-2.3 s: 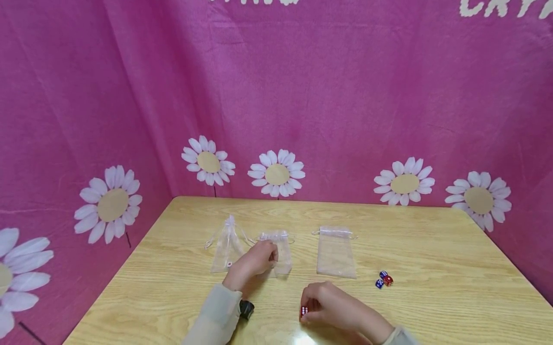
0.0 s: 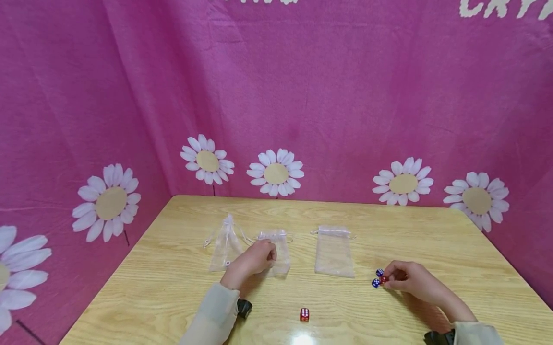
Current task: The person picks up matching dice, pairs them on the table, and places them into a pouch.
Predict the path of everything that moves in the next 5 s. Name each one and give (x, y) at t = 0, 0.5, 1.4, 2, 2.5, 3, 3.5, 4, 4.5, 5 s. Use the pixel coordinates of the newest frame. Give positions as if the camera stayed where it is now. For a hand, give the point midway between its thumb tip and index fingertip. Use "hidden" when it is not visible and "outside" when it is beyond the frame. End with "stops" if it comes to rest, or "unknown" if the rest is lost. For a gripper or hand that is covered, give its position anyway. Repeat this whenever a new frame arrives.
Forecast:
red die: (384, 280) (385, 265) (334, 284) (316, 313) stops
sheer white drawstring pouch: (278, 253) (278, 253) (278, 253) (278, 253) (277, 251) (282, 243) (294, 244) (305, 254) (290, 270) (275, 286)
left hand: (277, 257) (277, 258) (276, 258) (277, 258) (276, 250) (283, 243) (293, 248) (300, 257) unknown
right hand: (381, 277) (383, 261) (336, 281) (318, 309) (319, 302) (323, 277) (318, 249) (312, 244) (307, 258) (308, 258)

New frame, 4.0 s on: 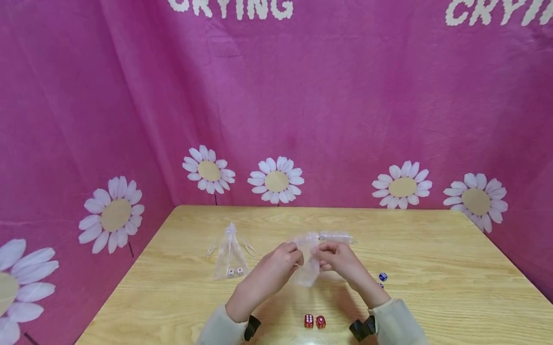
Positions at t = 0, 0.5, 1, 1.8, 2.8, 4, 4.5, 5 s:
sheer white drawstring pouch: (307, 259) (292, 275) (278, 292) (288, 254) (301, 268) (294, 262) (292, 266) (294, 268)
right hand: (314, 249) (309, 263) (310, 263) (315, 254) (311, 253) (306, 257) (305, 267) (322, 272)

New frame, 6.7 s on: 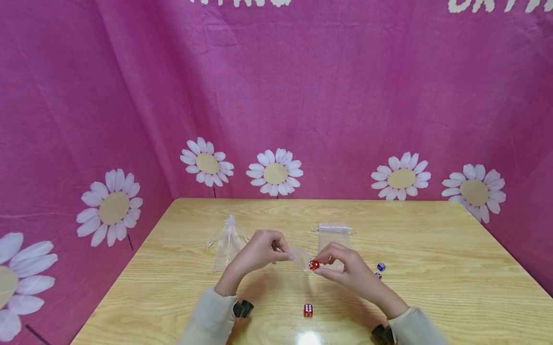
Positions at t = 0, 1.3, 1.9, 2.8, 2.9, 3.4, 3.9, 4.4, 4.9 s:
red die: (308, 310) (308, 310) (307, 309) (318, 267) (313, 267) (310, 261) hidden hidden hidden
right hand: (316, 263) (318, 259) (307, 301) (320, 264) (316, 265) (312, 260) (319, 254) (318, 266) (323, 261)

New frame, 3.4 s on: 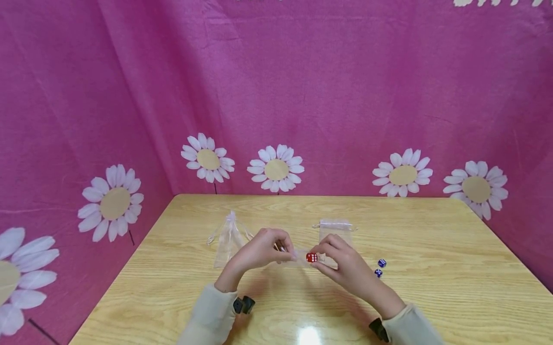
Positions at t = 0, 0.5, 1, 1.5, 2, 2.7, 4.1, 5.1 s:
sheer white drawstring pouch: (299, 258) (306, 259) (304, 265) (304, 265) (304, 264) (302, 261) (288, 245) (295, 245)
left hand: (296, 253) (297, 252) (297, 248) (291, 249) (282, 246) (265, 243) (256, 220) (302, 239)
right hand: (313, 257) (320, 251) (318, 262) (324, 258) (328, 254) (348, 242) (322, 223) (374, 243)

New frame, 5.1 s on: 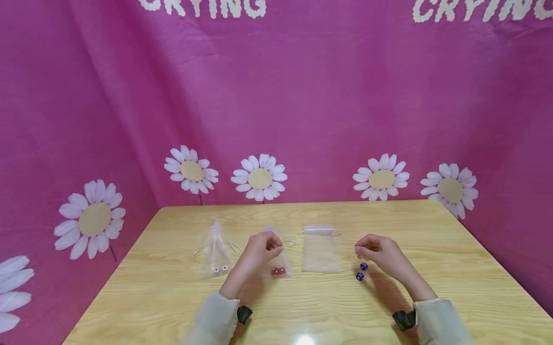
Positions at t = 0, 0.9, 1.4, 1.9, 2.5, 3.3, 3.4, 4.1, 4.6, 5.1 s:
blue die: (364, 266) (364, 266) (364, 266) (365, 267) (357, 255) (321, 304) (321, 311) (322, 319) stops
left hand: (285, 245) (319, 262) (313, 259) stops
right hand: (354, 245) (359, 247) (363, 257) (364, 264) (357, 254) (326, 300) (326, 308) (340, 284) (360, 270) (359, 263)

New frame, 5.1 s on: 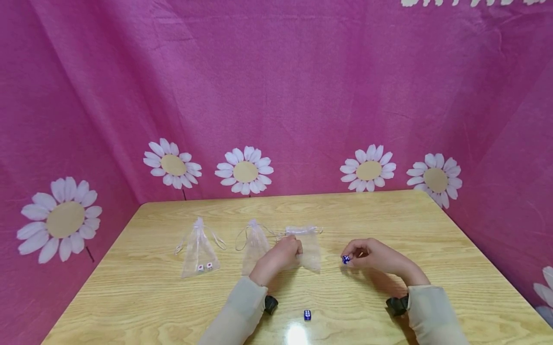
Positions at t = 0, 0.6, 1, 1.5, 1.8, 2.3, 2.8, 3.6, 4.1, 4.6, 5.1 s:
blue die: (346, 259) (321, 275) (315, 306) (316, 313) stops
sheer white drawstring pouch: (307, 248) (307, 247) (306, 248) (306, 249) (306, 246) (312, 242) (325, 247) (316, 247) (316, 252) (313, 248) (310, 249)
left hand: (298, 254) (299, 254) (299, 254) (297, 253) (294, 247) (301, 241) (315, 246) (300, 224) (302, 241) (300, 243) (300, 247)
right hand: (345, 257) (323, 271) (317, 302) (317, 306) (322, 280) (333, 246) (335, 239) (327, 242) (325, 248) stops

